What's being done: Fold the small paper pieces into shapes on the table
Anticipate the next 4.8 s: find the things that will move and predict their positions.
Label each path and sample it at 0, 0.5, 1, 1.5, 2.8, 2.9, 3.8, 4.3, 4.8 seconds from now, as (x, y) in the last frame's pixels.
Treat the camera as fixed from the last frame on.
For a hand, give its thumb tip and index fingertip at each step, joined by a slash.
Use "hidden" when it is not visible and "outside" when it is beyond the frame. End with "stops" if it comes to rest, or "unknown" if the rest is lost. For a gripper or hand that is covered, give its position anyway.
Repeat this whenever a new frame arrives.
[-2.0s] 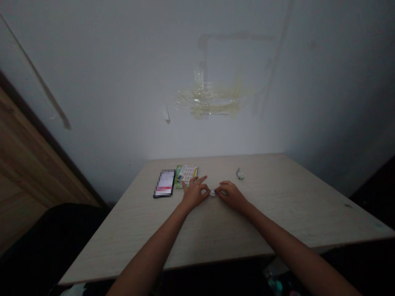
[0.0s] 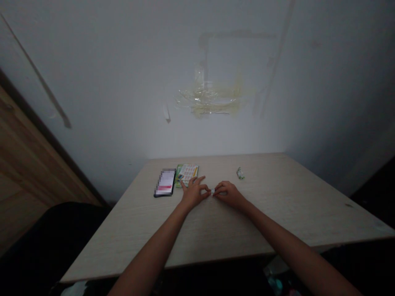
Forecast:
small printed paper strip: (212, 193) (213, 192) (213, 193) (214, 192) (216, 191) (216, 191) (217, 190) (216, 187) (216, 185)
left hand: (210, 194)/(209, 192) (210, 194)/(209, 192) (211, 193)/(210, 191) (211, 193)/(212, 191) (213, 188)/(213, 188) (213, 188)/(213, 189) (213, 188)/(213, 187) (209, 185)/(210, 185) (207, 183)/(208, 184)
right hand: (215, 196)/(213, 195) (216, 193)/(214, 193) (217, 192)/(216, 186) (216, 194)/(215, 189) (218, 188)/(217, 186) (218, 188)/(217, 186) (219, 186)/(218, 186) (222, 183)/(221, 183) (224, 181)/(224, 182)

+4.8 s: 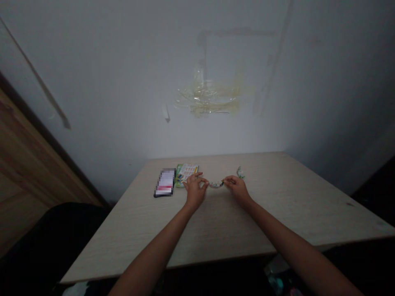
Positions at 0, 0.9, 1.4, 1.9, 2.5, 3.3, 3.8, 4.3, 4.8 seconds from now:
small printed paper strip: (216, 185) (215, 184) (216, 190) (217, 192) stops
left hand: (207, 183)/(208, 183) (207, 183)/(208, 183) (210, 187)/(212, 188) (210, 187)/(212, 188) (212, 192)/(215, 187) (210, 193)/(212, 192) (211, 197)/(212, 195) (214, 195)/(212, 195) (214, 195)/(212, 192)
right hand: (224, 181)/(224, 182) (225, 183)/(224, 182) (219, 187)/(216, 184) (218, 189)/(218, 187) (219, 187)/(218, 188) (220, 190)/(218, 193) (219, 195)/(217, 197) (220, 191)/(219, 190) (219, 192)/(220, 191)

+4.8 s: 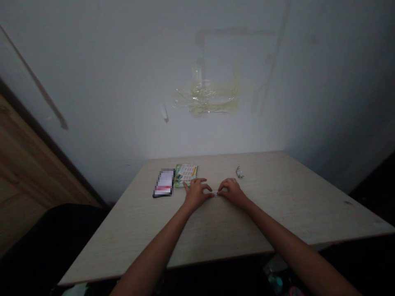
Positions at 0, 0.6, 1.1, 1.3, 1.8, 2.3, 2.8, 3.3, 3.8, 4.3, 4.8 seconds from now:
small printed paper strip: (216, 194) (215, 190) (213, 190) (213, 191) (214, 192) (213, 192) (214, 190) (215, 189) (216, 187) stops
left hand: (213, 195)/(211, 191) (212, 190)/(211, 190) (210, 189)/(210, 192) (210, 189)/(210, 190) (213, 191)/(213, 192) (213, 191)/(212, 190) (211, 187)/(208, 190) (209, 187)/(208, 188) (208, 185)/(207, 187) (212, 189)/(212, 182) (212, 188)/(213, 188)
right hand: (218, 192)/(219, 191) (217, 189)/(217, 189) (217, 188)/(216, 189) (216, 189)/(216, 189) (216, 191)/(216, 191) (215, 190)/(215, 190) (217, 188)/(218, 190) (219, 185)/(222, 188) (220, 185)/(224, 189) (222, 183)/(219, 183) (221, 180)/(218, 182)

